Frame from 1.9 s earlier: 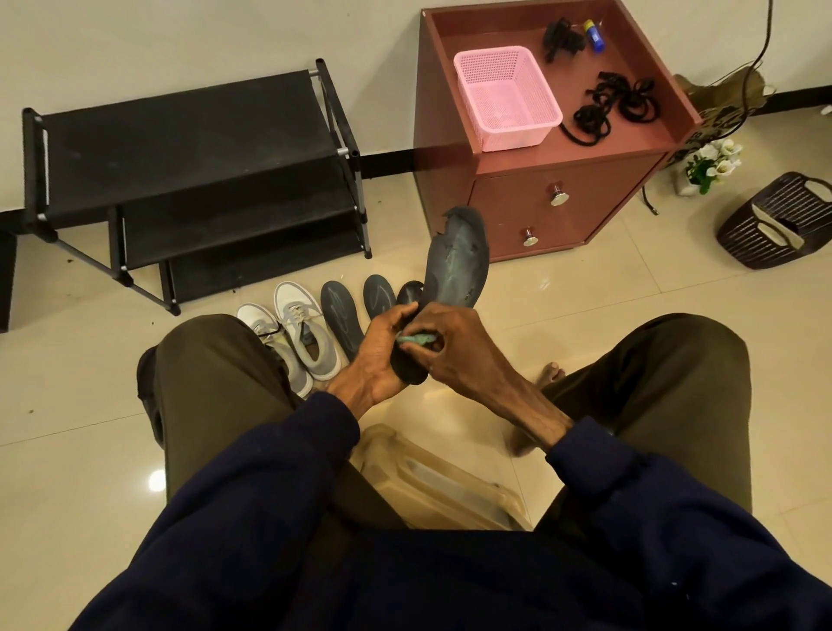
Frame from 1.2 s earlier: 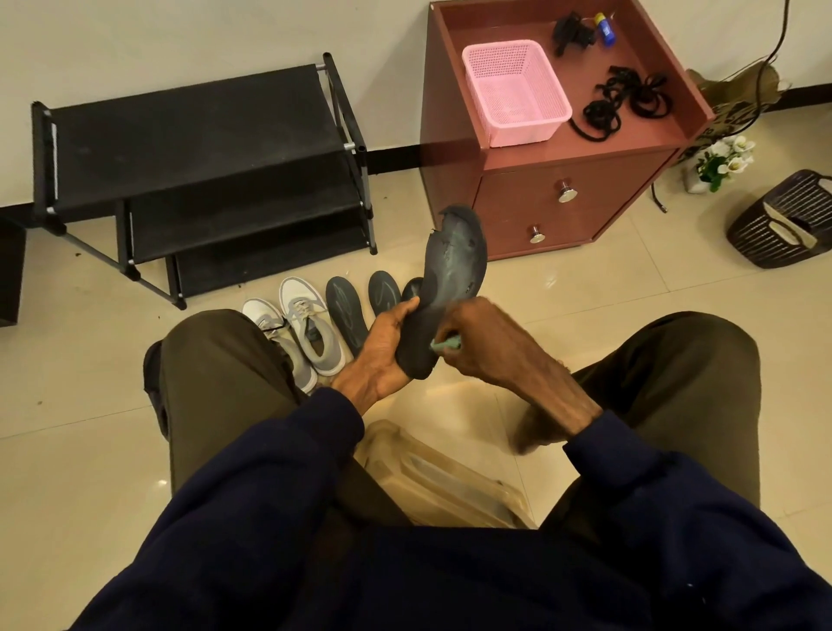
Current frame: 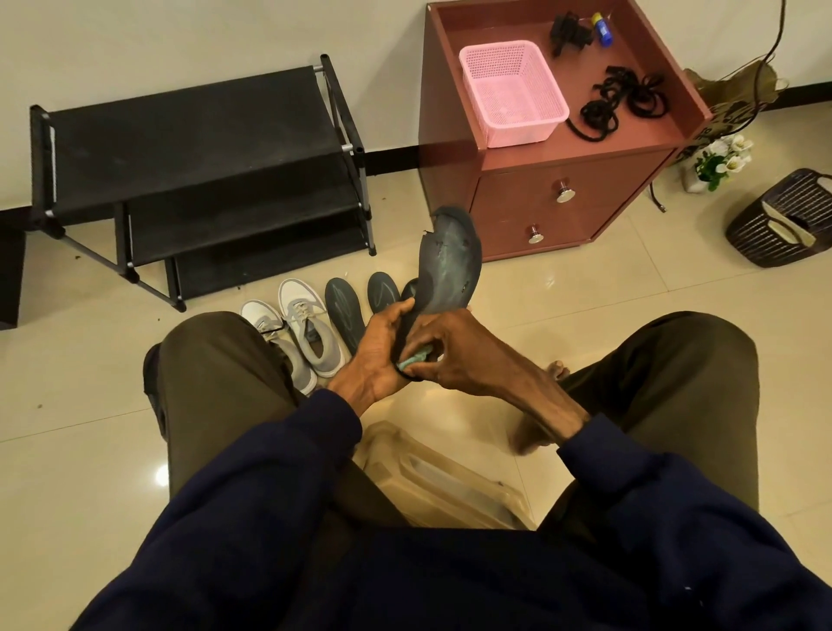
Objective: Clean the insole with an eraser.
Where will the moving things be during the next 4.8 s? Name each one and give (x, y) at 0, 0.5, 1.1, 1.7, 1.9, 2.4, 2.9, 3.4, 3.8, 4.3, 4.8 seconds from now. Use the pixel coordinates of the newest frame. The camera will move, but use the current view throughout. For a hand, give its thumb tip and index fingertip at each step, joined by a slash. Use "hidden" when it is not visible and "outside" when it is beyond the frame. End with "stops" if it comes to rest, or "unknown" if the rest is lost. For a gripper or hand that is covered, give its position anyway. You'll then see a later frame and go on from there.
dark insole with torn toe: (439, 293) (439, 292) (438, 285) (440, 290) (442, 285) (439, 290) (438, 291) (439, 288) (439, 290) (428, 315) (433, 320)
small green eraser: (415, 359) (424, 357) (446, 318) (425, 342) (421, 333) (426, 345) (431, 359) (440, 335) (443, 348) (444, 333) (460, 307)
right hand: (409, 368)/(401, 358) (424, 360)/(418, 350) (437, 339)/(433, 325) (416, 347)/(412, 336) (410, 345)/(406, 330) (419, 355)/(415, 346) (427, 364)/(423, 355) (430, 343)/(427, 334) (431, 355)/(428, 346) (438, 333)/(436, 323) (452, 315)/(452, 304)

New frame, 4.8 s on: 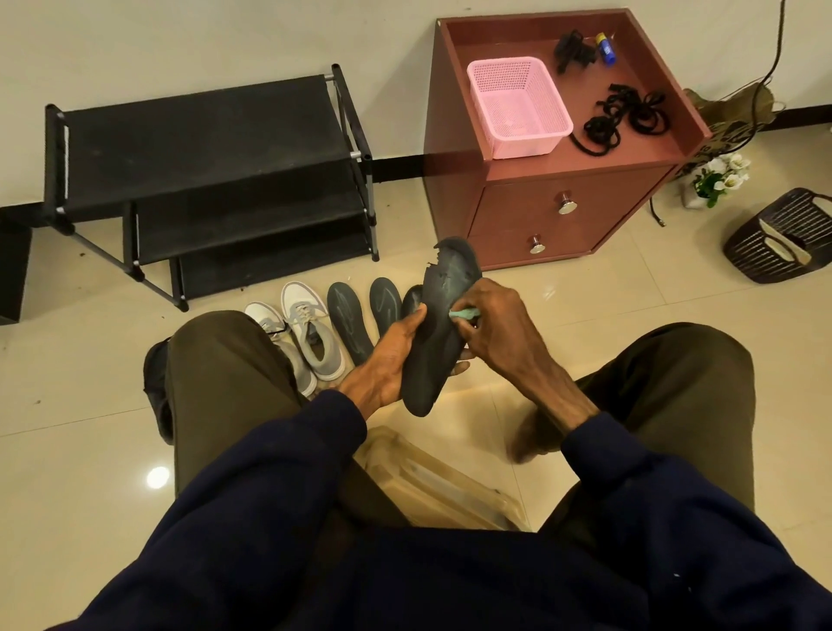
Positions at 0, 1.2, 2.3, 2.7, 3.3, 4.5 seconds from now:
dark insole with torn toe: (437, 325) (432, 319) (426, 354) (429, 355) (420, 361) (424, 351)
small green eraser: (464, 314) (443, 349) (447, 329) (459, 314) (431, 344) (443, 330)
left hand: (426, 311)/(451, 322) (420, 307)/(439, 315) (418, 307)/(443, 313) (422, 302)/(452, 318) (413, 299)/(445, 313) (410, 297)/(438, 310)
right hand: (456, 321)/(456, 310) (433, 357)/(430, 346) (437, 342)/(433, 327) (446, 330)/(443, 317) (428, 347)/(423, 336) (434, 343)/(432, 331)

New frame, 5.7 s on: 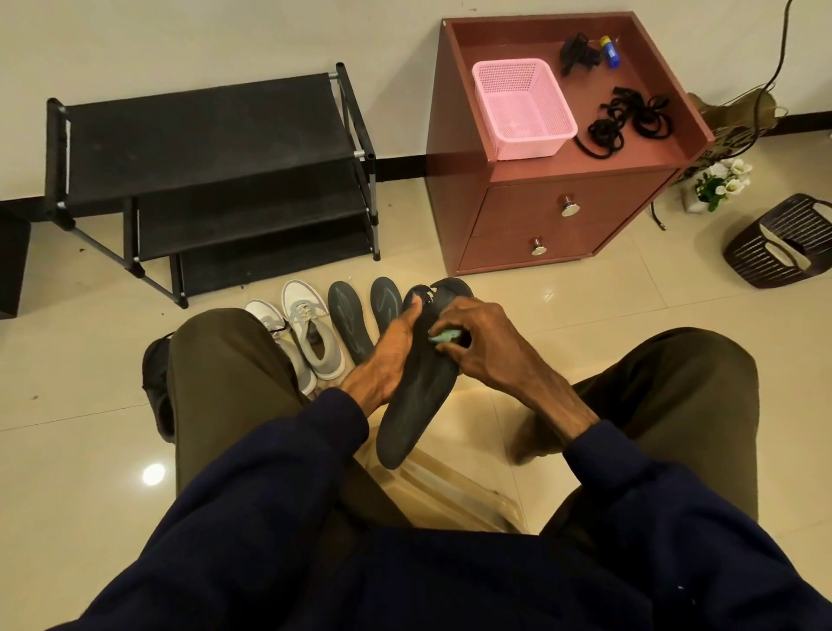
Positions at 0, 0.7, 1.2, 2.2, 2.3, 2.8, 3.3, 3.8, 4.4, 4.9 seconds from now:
small green eraser: (446, 336) (464, 318) (462, 308) (455, 303) (464, 283) (441, 288) (450, 275) (471, 274) (461, 283) (439, 329)
right hand: (440, 342)/(436, 329) (455, 325)/(452, 313) (452, 323)/(451, 312) (453, 304)/(452, 294) (460, 291)/(459, 282) (443, 290)/(438, 283) (463, 282)/(455, 274) (470, 282)/(465, 271) (452, 299)/(452, 287) (435, 338)/(431, 325)

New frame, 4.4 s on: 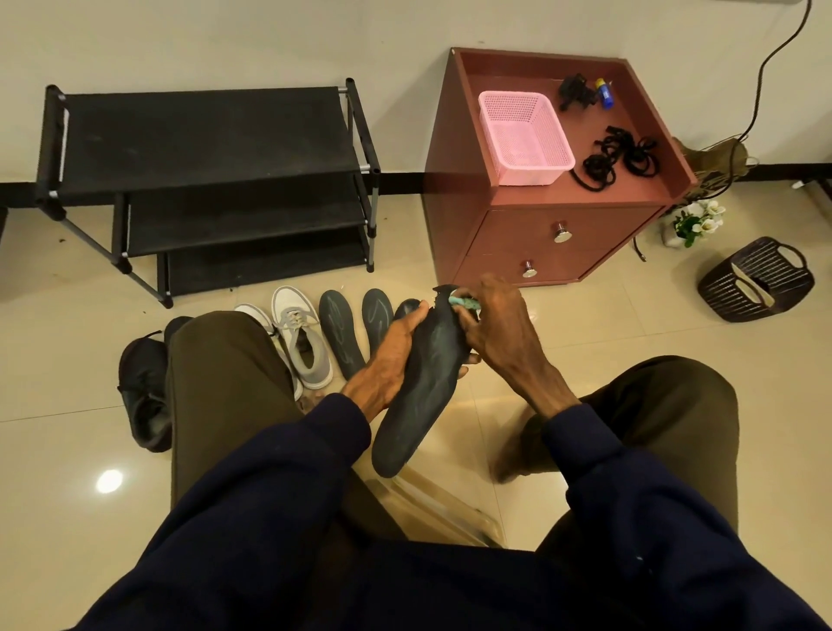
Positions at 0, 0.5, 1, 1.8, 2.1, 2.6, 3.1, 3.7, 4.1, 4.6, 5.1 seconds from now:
small green eraser: (464, 302) (440, 345) (438, 354) (445, 332) (451, 336) (460, 329) (457, 330) (443, 349) (438, 353) (448, 350) (453, 349)
left hand: (429, 306)/(459, 325) (421, 305)/(453, 327) (416, 304)/(449, 325) (418, 316)/(438, 323) (421, 319)/(441, 328) (428, 321)/(448, 333) (426, 320)/(448, 333) (425, 319)/(450, 331) (420, 323)/(445, 329) (432, 324)/(452, 337) (427, 320)/(447, 331)
right hand: (455, 317)/(456, 304) (436, 354)/(432, 341) (432, 355)/(427, 348) (437, 342)/(442, 328) (446, 343)/(446, 331) (459, 336)/(456, 327) (454, 333)/(453, 326) (437, 352)/(432, 346) (430, 358)/(424, 350) (446, 348)/(443, 341) (449, 350)/(446, 343)

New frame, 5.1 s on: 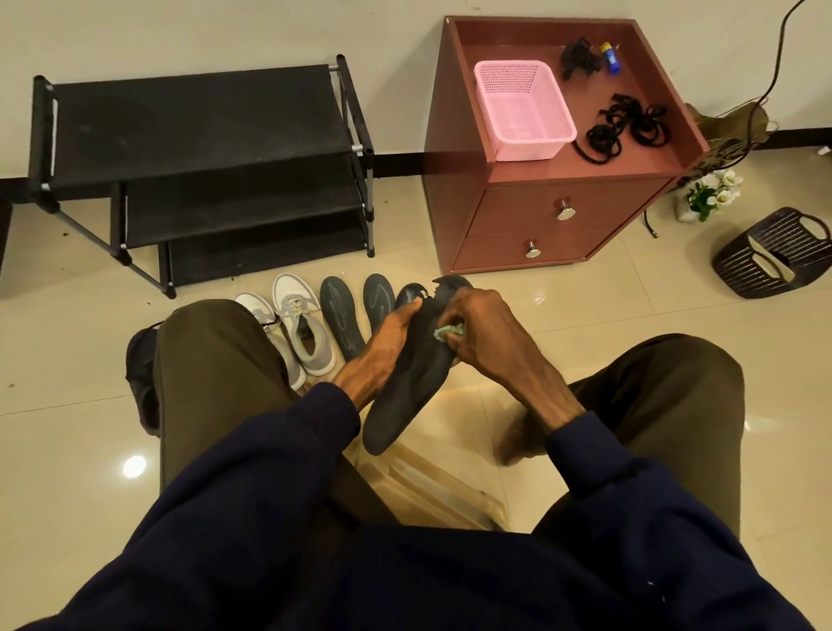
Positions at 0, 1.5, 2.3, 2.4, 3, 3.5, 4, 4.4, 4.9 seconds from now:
dark insole with torn toe: (419, 364) (421, 364) (421, 367) (420, 368) (415, 365) (410, 344) (412, 319) (407, 310) (420, 320)
small green eraser: (447, 332) (465, 323) (460, 312) (447, 328) (443, 327) (423, 352) (415, 359) (408, 377) (451, 316)
left hand: (419, 303)/(440, 314) (424, 303)/(451, 317) (425, 305)/(447, 317) (424, 304)/(445, 315) (417, 308)/(437, 315) (413, 295)/(434, 307) (407, 293)/(428, 305) (398, 291)/(419, 300) (420, 310)/(413, 296)
right hand: (442, 333)/(440, 326) (458, 329)/(458, 321) (450, 322)/(449, 313) (440, 331)/(439, 322) (438, 331)/(434, 323) (421, 351)/(416, 343) (411, 365)/(406, 356) (406, 381)/(398, 371) (444, 321)/(445, 312)

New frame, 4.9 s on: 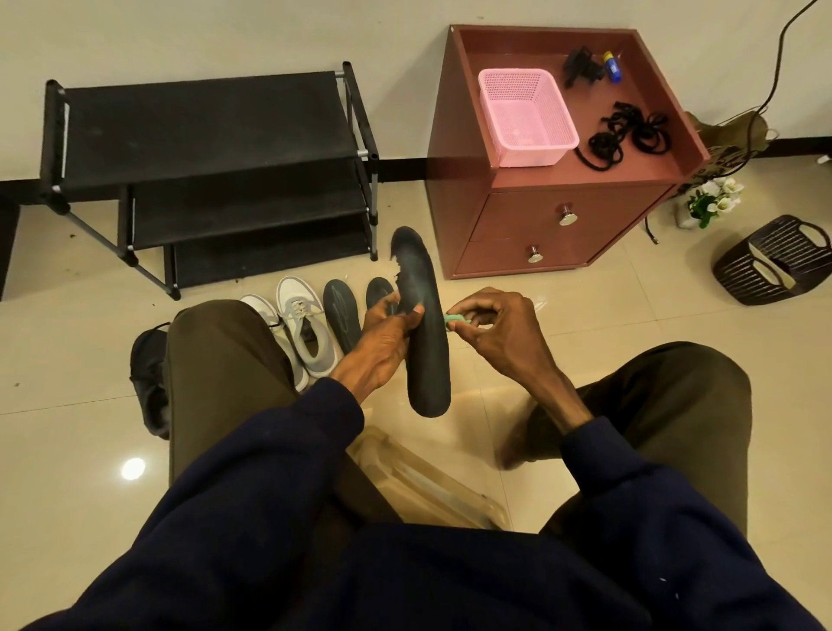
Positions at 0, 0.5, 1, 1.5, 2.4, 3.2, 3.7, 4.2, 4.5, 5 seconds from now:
dark insole with torn toe: (424, 323) (428, 337) (433, 356) (432, 357) (437, 368) (431, 374) (426, 374) (424, 368) (430, 354) (429, 356)
small green eraser: (455, 319) (453, 307) (488, 290) (478, 296) (473, 296) (433, 330) (421, 355) (423, 352) (463, 310) (470, 307)
left hand: (425, 312)/(417, 299) (413, 285)/(454, 308) (442, 302)/(469, 323) (440, 305)/(470, 317) (439, 303)/(477, 313) (432, 308)/(459, 321) (427, 306)/(450, 317) (435, 308)/(455, 321) stops
right hand: (448, 324)/(449, 315) (450, 312)/(450, 299) (486, 294)/(488, 284) (473, 300)/(472, 288) (472, 295)/(473, 284) (427, 335)/(426, 324) (416, 360)/(411, 351) (423, 350)/(421, 340) (460, 318)/(460, 307) (456, 316)/(455, 309)

